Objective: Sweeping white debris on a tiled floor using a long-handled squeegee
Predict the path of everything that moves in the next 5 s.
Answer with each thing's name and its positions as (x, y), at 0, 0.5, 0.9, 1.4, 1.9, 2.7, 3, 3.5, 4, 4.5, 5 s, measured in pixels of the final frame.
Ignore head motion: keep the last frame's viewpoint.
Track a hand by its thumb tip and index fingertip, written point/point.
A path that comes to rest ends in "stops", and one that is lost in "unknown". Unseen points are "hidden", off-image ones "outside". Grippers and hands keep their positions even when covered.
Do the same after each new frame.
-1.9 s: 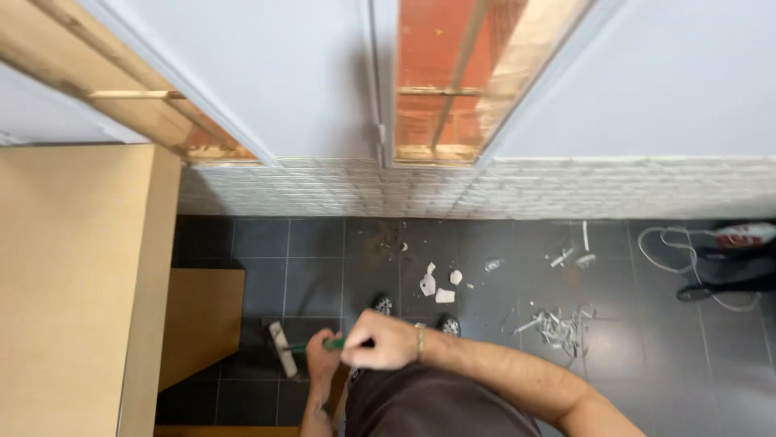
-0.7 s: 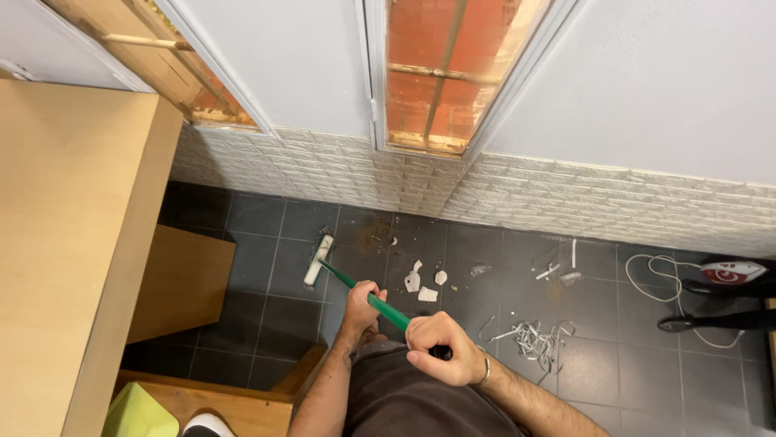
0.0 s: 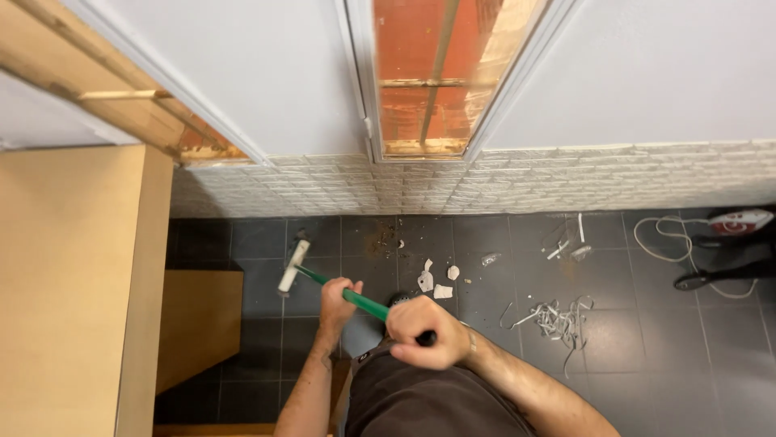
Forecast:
green-handled broom with white head: (352, 297) (372, 269) (429, 287) (404, 309) (399, 320) (414, 282) (431, 282) (490, 303) (383, 290) (452, 291) (420, 297)
left hand: (362, 283)/(349, 299) (380, 269)/(370, 274) (439, 288)/(421, 293) (414, 306)/(399, 315) (413, 314)/(399, 324) (410, 290)/(410, 288) (432, 292)/(433, 291) (489, 315)/(486, 315) (394, 295)/(381, 298) (467, 299)/(447, 302) (433, 300)/(416, 305)
right hand: (389, 349)/(419, 352) (403, 297)/(423, 324) (471, 336)/(497, 366) (465, 407)/(496, 408) (444, 354)/(478, 366) (487, 327)/(523, 342) (508, 331)/(531, 359) (590, 396)/(617, 422) (440, 337)/(474, 349) (511, 346)/(539, 374) (508, 372)/(518, 369)

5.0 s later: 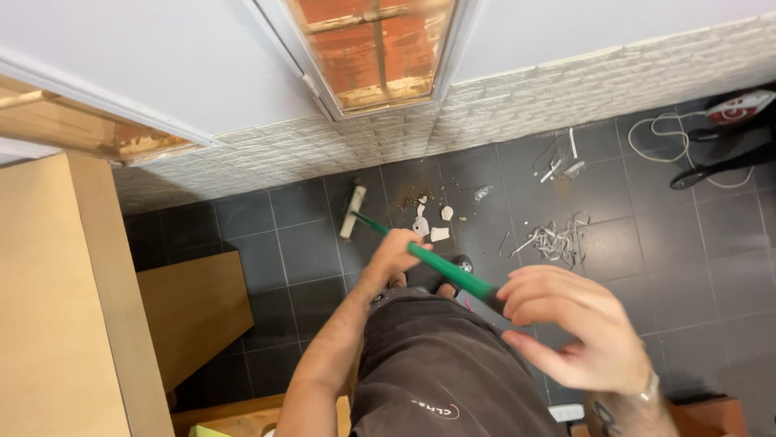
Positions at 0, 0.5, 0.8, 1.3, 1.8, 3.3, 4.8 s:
green-handled broom with white head: (417, 250) (379, 255) (350, 258) (361, 263) (441, 269) (479, 346) (452, 322)
left hand: (431, 250)/(414, 259) (394, 250)/(379, 253) (370, 249)/(358, 255) (374, 260)/(362, 264) (431, 263)/(427, 263) (486, 309)/(485, 317) (461, 293)/(454, 297)
right hand: (512, 341)/(522, 336) outside (387, 332)/(378, 294) (389, 336)/(420, 338) (532, 307)/(543, 323) outside (599, 425)/(614, 409)

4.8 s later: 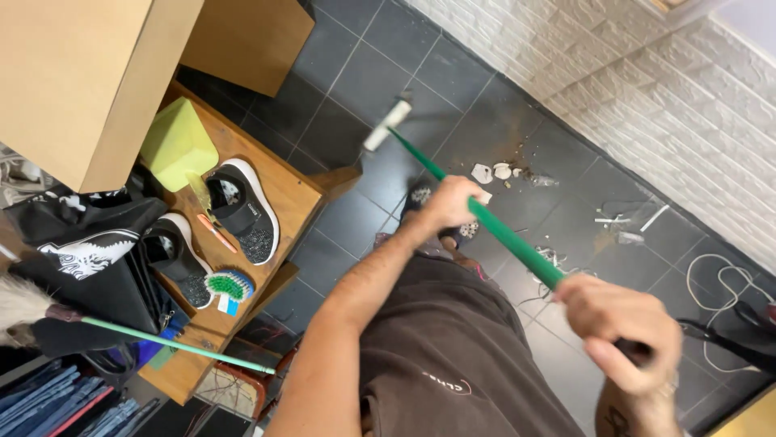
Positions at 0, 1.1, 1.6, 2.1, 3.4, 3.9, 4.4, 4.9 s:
green-handled broom with white head: (477, 208) (382, 80) (385, 103) (532, 149) (411, 24) (483, 57) (569, 107) (446, 39)
left hand: (481, 211)/(472, 209) (421, 114)/(407, 122) (395, 141)/(393, 137) (507, 184)/(499, 172) (398, 57)/(395, 52) (467, 117)/(456, 106) (526, 162)/(510, 145) (426, 93)/(411, 76)
right hand: (587, 347)/(596, 354) (454, 70)/(488, 106) (425, 91)/(439, 134) (647, 233)/(631, 271) (448, 38)/(459, 73) (562, 28)/(546, 87) (768, 107)/(658, 185) (496, 8)/(514, 62)

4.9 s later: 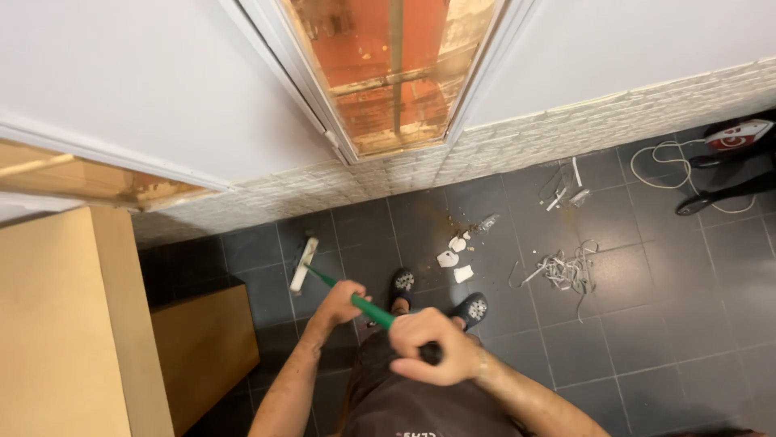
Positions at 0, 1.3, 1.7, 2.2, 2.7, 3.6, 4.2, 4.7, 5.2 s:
green-handled broom with white head: (360, 303) (576, 322) (476, 369) (489, 384) (482, 386) (621, 353) outside outside outside
left hand: (372, 302)/(354, 306) (551, 312)/(545, 314) (464, 350)/(455, 353) (485, 359)/(479, 359) (479, 362)/(473, 366) (597, 328)/(586, 330) (560, 434)/outside outside outside
right hand: (390, 367)/(425, 365) outside outside outside outside outside outside outside outside

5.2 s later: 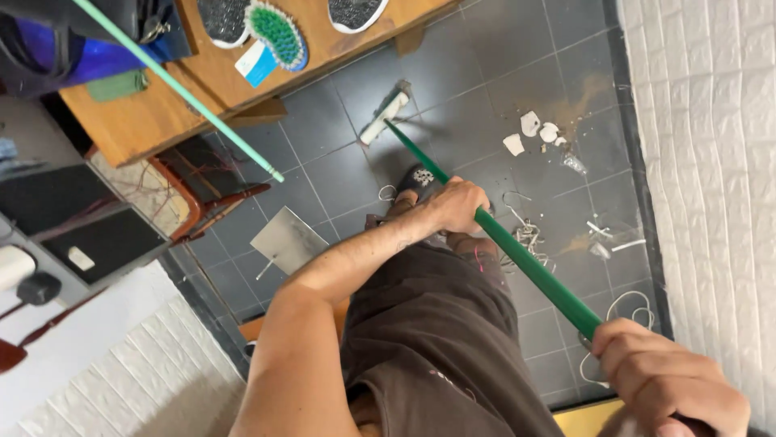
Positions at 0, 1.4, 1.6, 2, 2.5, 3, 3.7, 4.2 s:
green-handled broom with white head: (484, 218) (483, 233) (481, 226) (369, 144) (461, 258) (556, 353) (463, 312) (483, 290)
left hand: (475, 221)/(473, 221) (495, 230)/(474, 226) (471, 226)/(453, 229) (351, 143)/(354, 130) (436, 246)/(439, 241) (533, 328)/(523, 326) (461, 287)/(447, 287) (492, 277)/(479, 287)
right hand: (648, 415)/(649, 429) (570, 376)/(556, 382) (617, 398)/(601, 396) (407, 244)/(419, 260) (542, 435)/outside outside outside outside

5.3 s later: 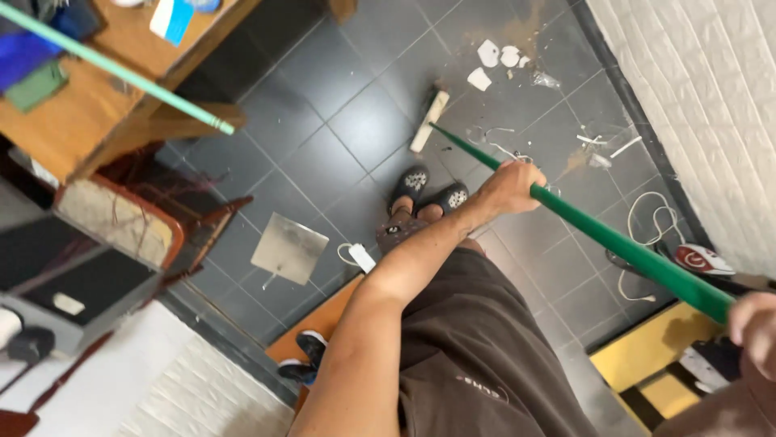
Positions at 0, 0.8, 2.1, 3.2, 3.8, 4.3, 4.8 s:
green-handled broom with white head: (538, 193) (470, 157) (705, 118) outside outside outside outside
large irregular white scrap: (487, 53) (487, 53) (529, 40) (542, 48) stops
crumpled clear plastic wrapper: (546, 80) (546, 80) (546, 80) (546, 80) (546, 80) (546, 80) outside
small white loop of string: (475, 134) (493, 127) stops
left hand: (533, 194)/(526, 198) (431, 165)/(419, 163) (597, 141)/(596, 141) outside outside (618, 51)/(621, 46) (669, 68)/(676, 62)
right hand: (773, 341)/(750, 345) (642, 234)/(625, 271) outside outside outside outside outside

